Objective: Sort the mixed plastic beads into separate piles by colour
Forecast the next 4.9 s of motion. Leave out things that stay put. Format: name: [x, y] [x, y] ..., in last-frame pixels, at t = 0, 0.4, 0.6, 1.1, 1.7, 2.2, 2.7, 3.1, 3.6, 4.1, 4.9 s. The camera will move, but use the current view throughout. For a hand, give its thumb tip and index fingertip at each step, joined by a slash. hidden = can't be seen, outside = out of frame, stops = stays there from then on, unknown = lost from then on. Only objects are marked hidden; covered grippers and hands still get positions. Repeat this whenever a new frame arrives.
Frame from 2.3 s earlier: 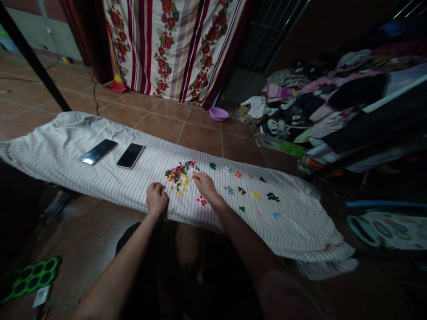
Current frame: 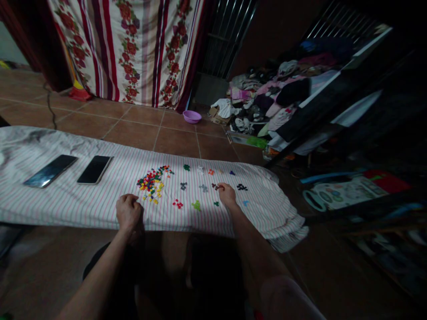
yellow bead: hidden hidden hidden hidden hidden hidden hidden hidden [157, 188] [170, 186] [228, 186]
right hand: [222, 190]/[217, 186] [215, 190]/[211, 184] [214, 189]/[211, 186] [215, 188]/[211, 183] [203, 191]/[201, 185] [199, 190]/[197, 187] [200, 188]/[198, 185] [192, 183]/[189, 182] [161, 191]/[155, 190] [172, 190]/[168, 187] [230, 188]/[226, 185]

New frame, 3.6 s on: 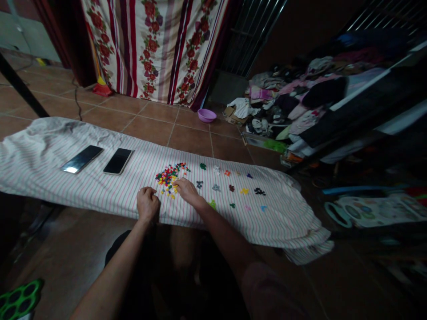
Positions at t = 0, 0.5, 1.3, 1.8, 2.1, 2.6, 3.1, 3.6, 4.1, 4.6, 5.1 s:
yellow bead: [174, 184] [186, 184] [244, 190] [243, 189] hidden hidden hidden hidden hidden hidden hidden
yellow bead: hidden hidden hidden hidden hidden hidden [176, 185] [222, 187] [246, 187] hidden hidden
right hand: [178, 187]/[172, 186] [189, 188]/[185, 185] [247, 191]/[242, 188] [245, 190]/[240, 188] [245, 186]/[239, 183] [180, 191]/[176, 190] [179, 192]/[173, 187] [225, 190]/[220, 187] [249, 189]/[244, 186] [230, 177]/[225, 175] [178, 176]/[173, 177]

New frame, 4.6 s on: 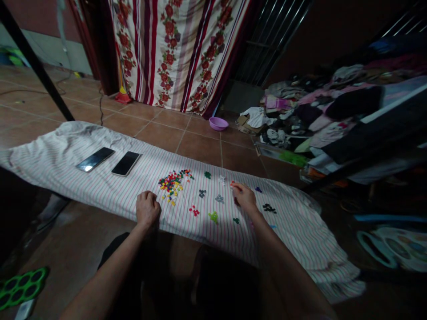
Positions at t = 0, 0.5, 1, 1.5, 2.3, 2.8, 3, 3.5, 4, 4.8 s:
dark green bead: hidden hidden [180, 177] [212, 173] [207, 172] hidden hidden hidden hidden hidden
dark green bead: hidden hidden hidden hidden hidden hidden hidden [174, 177] [196, 173] [211, 175]
right hand: [236, 189]/[231, 187] [181, 183]/[177, 183] [182, 181]/[180, 179] [215, 172]/[212, 171] [211, 173]/[206, 171] [182, 178]/[177, 179] [178, 179]/[175, 180] [177, 181]/[172, 180] [196, 174]/[193, 174] [213, 177]/[209, 173]

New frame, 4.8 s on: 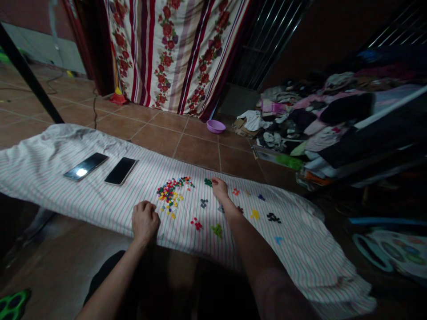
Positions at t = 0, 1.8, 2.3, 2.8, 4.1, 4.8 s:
dark green bead: hidden [190, 178] [210, 182] [209, 183] hidden hidden
dark grey bead: hidden hidden hidden hidden [199, 186] [207, 201]
right hand: [214, 184]/[209, 180] [193, 179]/[189, 177] [211, 184]/[208, 182] [213, 186]/[208, 180] [200, 188]/[197, 185] [211, 204]/[205, 200]

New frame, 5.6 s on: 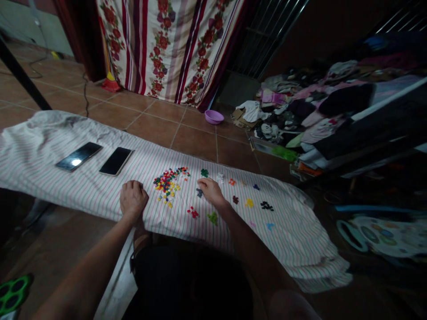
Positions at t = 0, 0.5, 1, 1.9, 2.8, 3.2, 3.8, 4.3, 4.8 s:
black bead: hidden hidden hidden [188, 167] [271, 209] [271, 210] hidden hidden hidden
right hand: [201, 185]/[196, 183] [188, 171]/[184, 170] [186, 171]/[183, 170] [190, 168]/[189, 167] [275, 213]/[271, 209] [272, 212]/[270, 207] [215, 181]/[211, 179] [182, 169]/[178, 168] [178, 169]/[176, 169]

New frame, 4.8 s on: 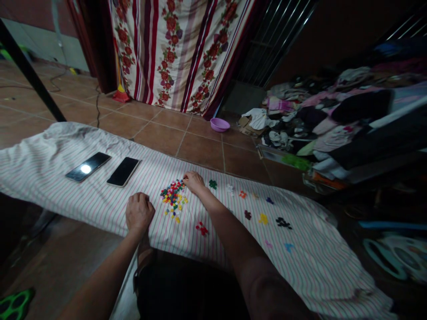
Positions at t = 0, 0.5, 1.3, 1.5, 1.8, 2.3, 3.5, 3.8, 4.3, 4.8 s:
black bead: [184, 179] [214, 186] [286, 223] [283, 220] [276, 214] [267, 207] [283, 220] hidden hidden hidden
right hand: [185, 180]/[183, 179] [216, 190]/[212, 186] [288, 226]/[283, 220] [268, 213]/[264, 208] [224, 212]/[219, 208] [268, 212]/[263, 207] [279, 223]/[280, 218] [284, 213]/[281, 211] [180, 208]/[175, 208] [177, 206]/[172, 206]

